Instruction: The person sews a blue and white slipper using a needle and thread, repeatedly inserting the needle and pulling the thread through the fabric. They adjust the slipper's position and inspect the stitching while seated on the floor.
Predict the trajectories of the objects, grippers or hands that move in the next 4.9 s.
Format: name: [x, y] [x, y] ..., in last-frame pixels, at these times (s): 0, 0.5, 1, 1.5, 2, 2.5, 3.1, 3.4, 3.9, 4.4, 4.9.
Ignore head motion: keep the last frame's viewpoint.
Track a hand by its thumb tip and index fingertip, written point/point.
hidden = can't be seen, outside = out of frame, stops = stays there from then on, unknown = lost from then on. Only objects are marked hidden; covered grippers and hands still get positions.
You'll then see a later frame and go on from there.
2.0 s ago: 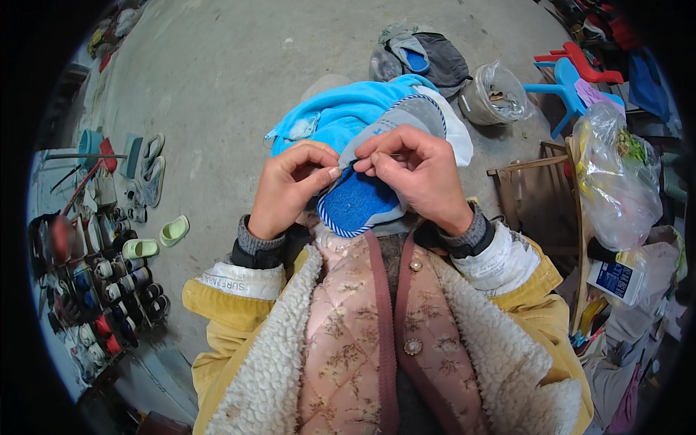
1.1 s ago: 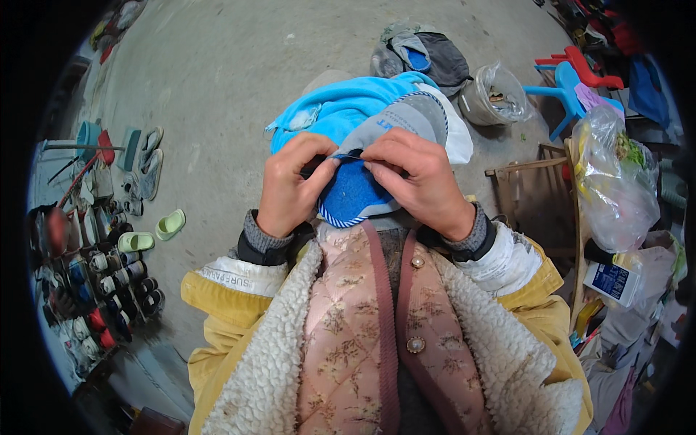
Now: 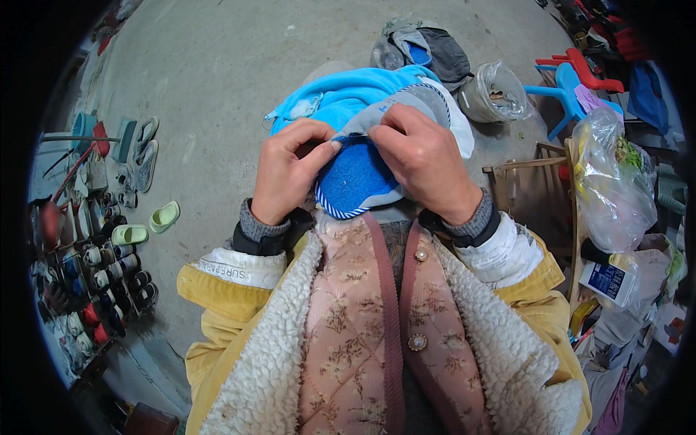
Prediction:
sewing needle with thread: [358, 135] [357, 142] [352, 141] [349, 134] [345, 126] [341, 118] [333, 118] [342, 121] [347, 122] [347, 127] [342, 140]
right hand: [383, 144]/[377, 135] [370, 147]/[369, 143] [363, 144]/[361, 142] [375, 108]/[375, 97] [336, 115]/[342, 115] [341, 71]/[346, 81] [344, 110]/[333, 113] [350, 111]/[342, 116] [353, 111]/[348, 116] [352, 116]/[345, 121] [346, 129]/[336, 137]

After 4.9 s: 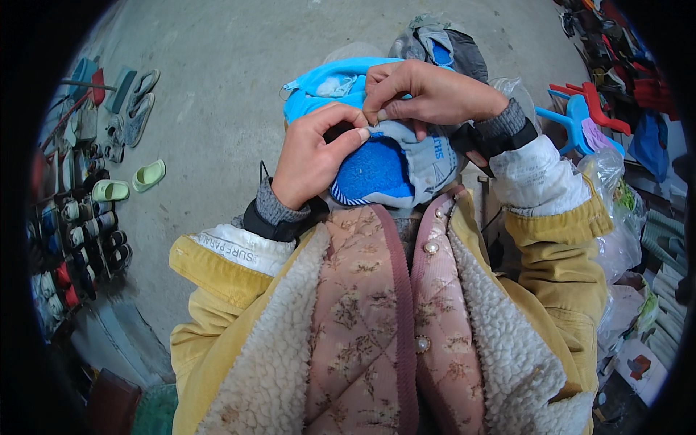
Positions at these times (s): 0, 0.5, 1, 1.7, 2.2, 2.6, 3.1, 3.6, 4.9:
grey and blue slipper: [402, 153] [400, 156] [395, 152] [400, 149] [416, 163] [401, 153] [388, 144] [377, 134] [411, 153]
sewing needle with thread: [373, 127] [372, 138] [368, 140] [381, 145] hidden hidden hidden hidden hidden
left hand: [365, 135]/[363, 128] [364, 136]/[364, 133] [360, 131]/[360, 127] [363, 137]/[364, 128] [383, 145]/[382, 131] [338, 108]/[338, 112] [324, 91]/[322, 102] [317, 83]/[316, 92] [346, 106]/[342, 115]
right hand: [381, 117]/[368, 123] [372, 113]/[363, 106] [390, 137]/[373, 101] [398, 166]/[399, 152] [409, 138]/[409, 129] [552, 175]/[554, 169] [547, 326]/[545, 327] [552, 296]/[553, 301] [580, 293]/[576, 282]

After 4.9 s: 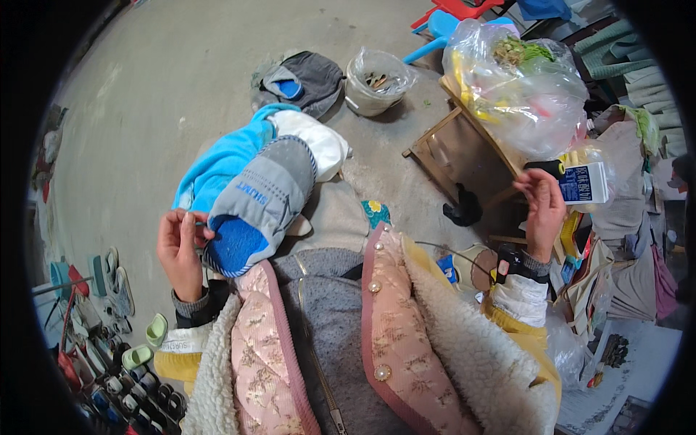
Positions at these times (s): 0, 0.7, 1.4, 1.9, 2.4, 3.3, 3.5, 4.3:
grey and blue slipper: [259, 204] [260, 209] [249, 213] [245, 215] [239, 220] [247, 222] [249, 218] [207, 199]
sewing needle with thread: hidden hidden hidden hidden hidden hidden [189, 250] [184, 211]
purple lighter: hidden hidden hidden hidden [296, 219] [251, 187] [244, 225] [205, 185]
left hand: [186, 215]/[192, 221] [191, 219]/[196, 222] [193, 219]/[197, 222] [190, 219]/[195, 223] [186, 232]/[192, 234] [192, 243]/[196, 248] [192, 242]/[196, 247] [174, 217]/[180, 216]
right hand: [541, 180]/[529, 174] [435, 312]/[440, 318] [414, 274]/[412, 268] [426, 291]/[417, 285] [299, 219]/[272, 191] [237, 212]/[233, 185] [250, 229]/[223, 205] [192, 169]/[191, 190]

